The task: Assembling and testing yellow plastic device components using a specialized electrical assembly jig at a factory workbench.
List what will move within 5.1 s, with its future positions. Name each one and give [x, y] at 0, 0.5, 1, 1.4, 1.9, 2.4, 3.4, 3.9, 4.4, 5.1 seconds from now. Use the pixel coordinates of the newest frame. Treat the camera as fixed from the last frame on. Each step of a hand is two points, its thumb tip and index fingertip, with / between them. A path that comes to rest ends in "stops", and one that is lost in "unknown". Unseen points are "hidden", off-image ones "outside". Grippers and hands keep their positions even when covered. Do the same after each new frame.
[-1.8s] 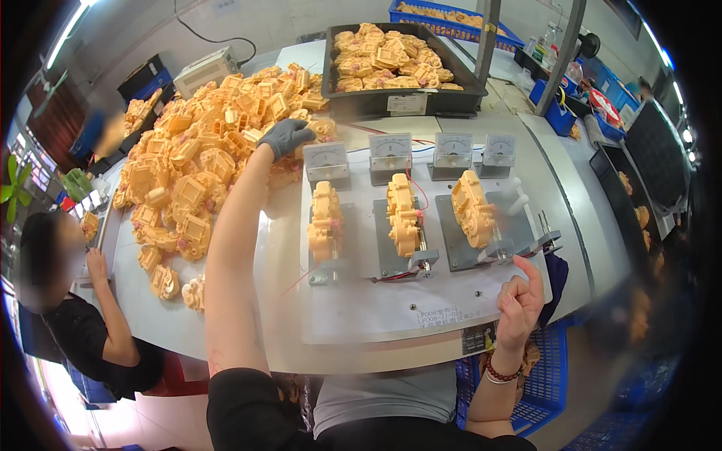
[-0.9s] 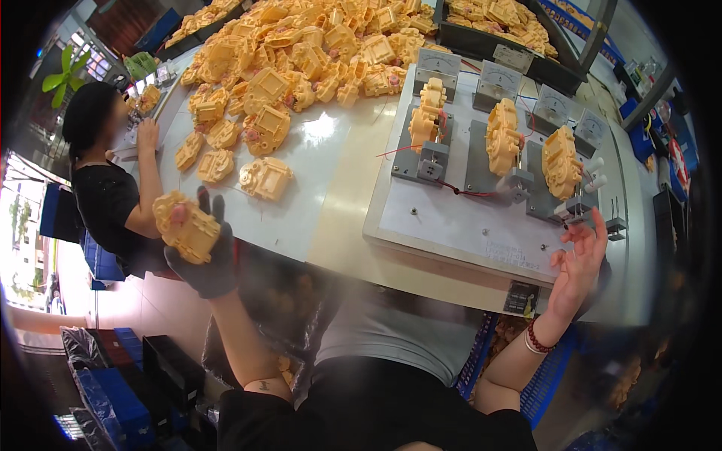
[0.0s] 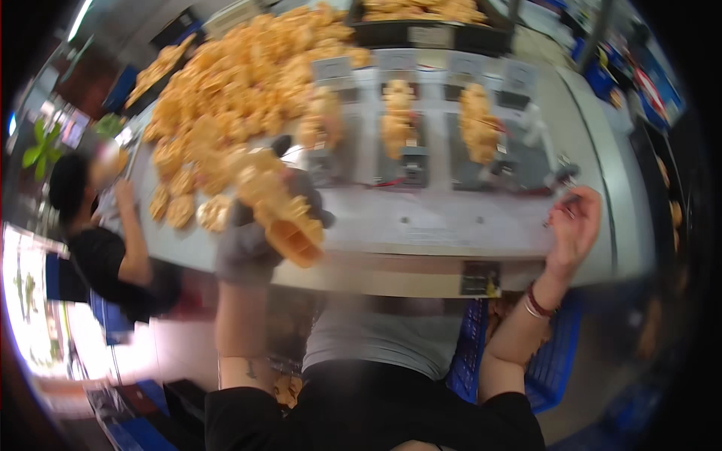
yellow plastic component: [278, 206] [533, 106] [533, 144] [531, 128] stops
dark purple cloth: [574, 228] [574, 228] [574, 228] [574, 228] [574, 228] [574, 228] [556, 211] [566, 225] [577, 222] [589, 215]
left hand: [245, 241]/[283, 160] [516, 102]/[539, 104] [513, 134]/[545, 140] [425, 215]/[457, 209] [325, 211]/[314, 223] [400, 225]/[393, 224] [380, 221]/[378, 224] [387, 220]/[385, 224] [400, 232]/[395, 231] [427, 226]/[416, 214]
right hand: [553, 214]/[570, 189] [535, 213]/[553, 193] [538, 216]/[559, 193] [537, 221]/[542, 222] [535, 227]/[543, 224] [475, 229]/[482, 224] [555, 221]/[559, 220] [565, 242]/[573, 228] [573, 243]/[581, 243] [586, 219]/[595, 218]

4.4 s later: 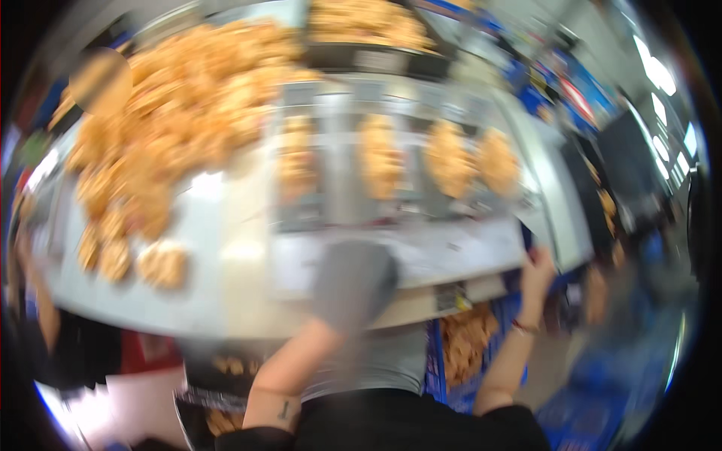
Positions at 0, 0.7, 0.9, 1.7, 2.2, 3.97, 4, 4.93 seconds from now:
dark purple cloth: [527, 237] [537, 230] [546, 239] [534, 252] stops
left hand: [383, 271]/[380, 271] [410, 263]/[400, 253] [413, 268]/[404, 267] [379, 261]/[376, 269] [381, 256]/[376, 265] [403, 249]/[397, 243] stops
right hand: [524, 254]/[531, 253] [533, 232]/[541, 230] [547, 250]/[557, 239] [615, 280]/[606, 265] [589, 285]/[562, 326] [410, 435]/[411, 415] [410, 436]/[411, 415] outside/[339, 448]

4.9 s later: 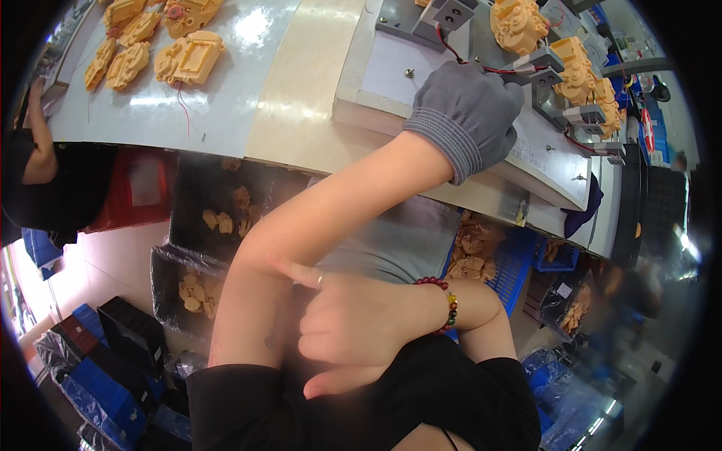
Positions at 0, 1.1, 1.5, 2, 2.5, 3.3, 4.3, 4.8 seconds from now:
left hand: [500, 119]/[491, 105] [507, 117]/[506, 102] [477, 105]/[475, 94] [465, 94]/[458, 93] [438, 85]/[432, 84] [445, 90]/[440, 87] [433, 88]/[425, 86] [486, 112]/[481, 107]
right hand: [310, 390]/[343, 344] [447, 372]/[439, 340] [594, 378]/[544, 364] [646, 366]/[593, 393] unknown

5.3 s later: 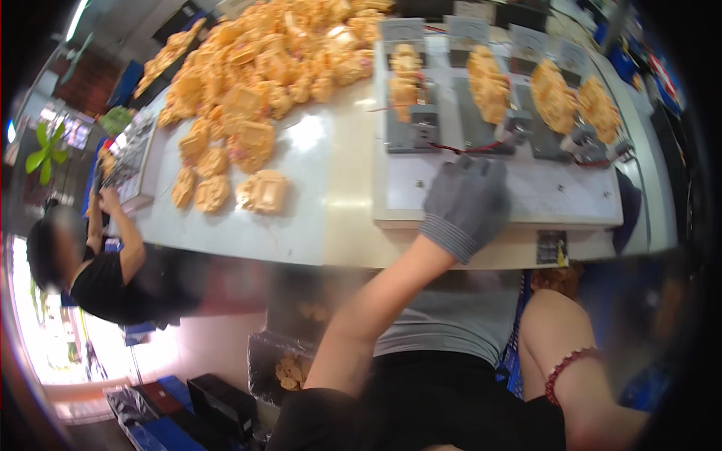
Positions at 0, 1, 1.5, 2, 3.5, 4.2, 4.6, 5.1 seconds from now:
left hand: [523, 198]/[518, 196] [525, 198]/[520, 189] [516, 195]/[511, 191] [513, 191]/[506, 188] [517, 204]/[514, 201] [434, 195]/[434, 189] [428, 191]/[427, 187] [428, 190]/[423, 186]

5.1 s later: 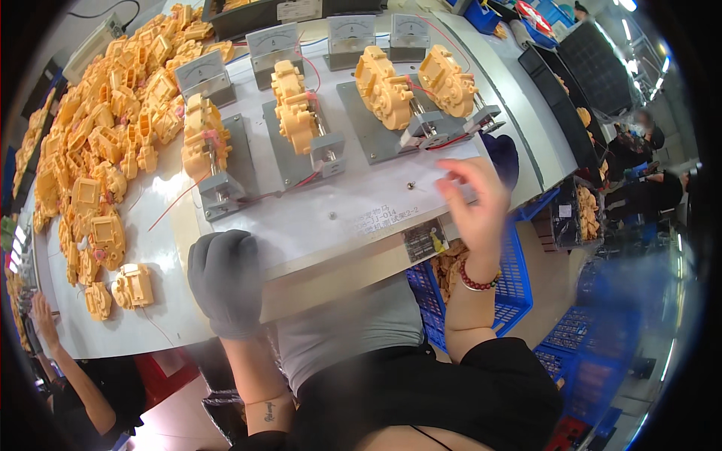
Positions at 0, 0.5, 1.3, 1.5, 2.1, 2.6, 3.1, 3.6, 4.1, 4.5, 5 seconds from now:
yellow plastic component: [203, 138] [203, 138] [203, 138] [203, 138] [203, 138] [203, 138] [203, 138] [189, 58] hidden hidden hidden
left hand: [249, 243]/[243, 241] [248, 243]/[240, 242] [271, 237]/[259, 243] [269, 240]/[257, 245] [265, 238]/[260, 234] [264, 237]/[257, 233] [227, 240]/[221, 231] [192, 37]/[184, 41] [189, 138]/[184, 116] [282, 225]/[282, 215] [296, 232]/[283, 227]
right hand: [441, 183]/[444, 169] [491, 167]/[492, 161] [446, 175]/[436, 183] [440, 177]/[432, 184] [440, 176]/[434, 186] [437, 175]/[431, 184] [324, 260]/[311, 209] [248, 277]/[224, 225] [352, 224]/[349, 200] [340, 218]/[341, 203] [351, 204]/[353, 195]

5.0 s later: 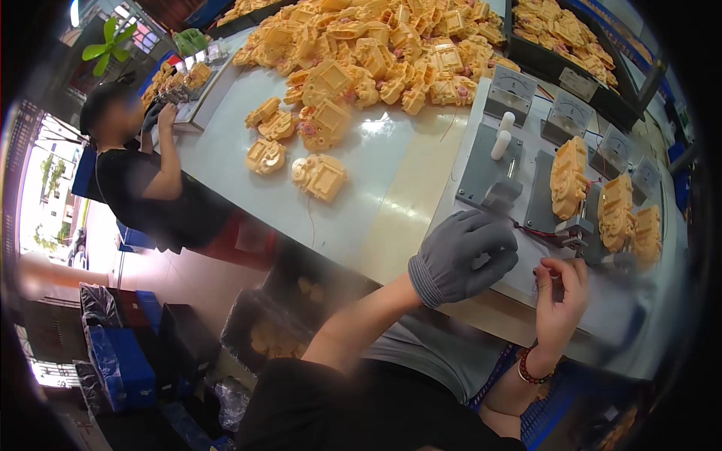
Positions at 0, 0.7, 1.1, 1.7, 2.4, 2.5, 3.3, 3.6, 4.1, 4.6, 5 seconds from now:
right hand: [542, 270]/[548, 265] [545, 272]/[549, 265] [549, 268]/[550, 262] [546, 273]/[551, 267] [546, 278]/[548, 272] [546, 278]/[549, 272] [546, 275]/[549, 271] [552, 269]/[556, 265] [597, 298]/[601, 290] [594, 304]/[597, 294] [597, 299]/[603, 291]

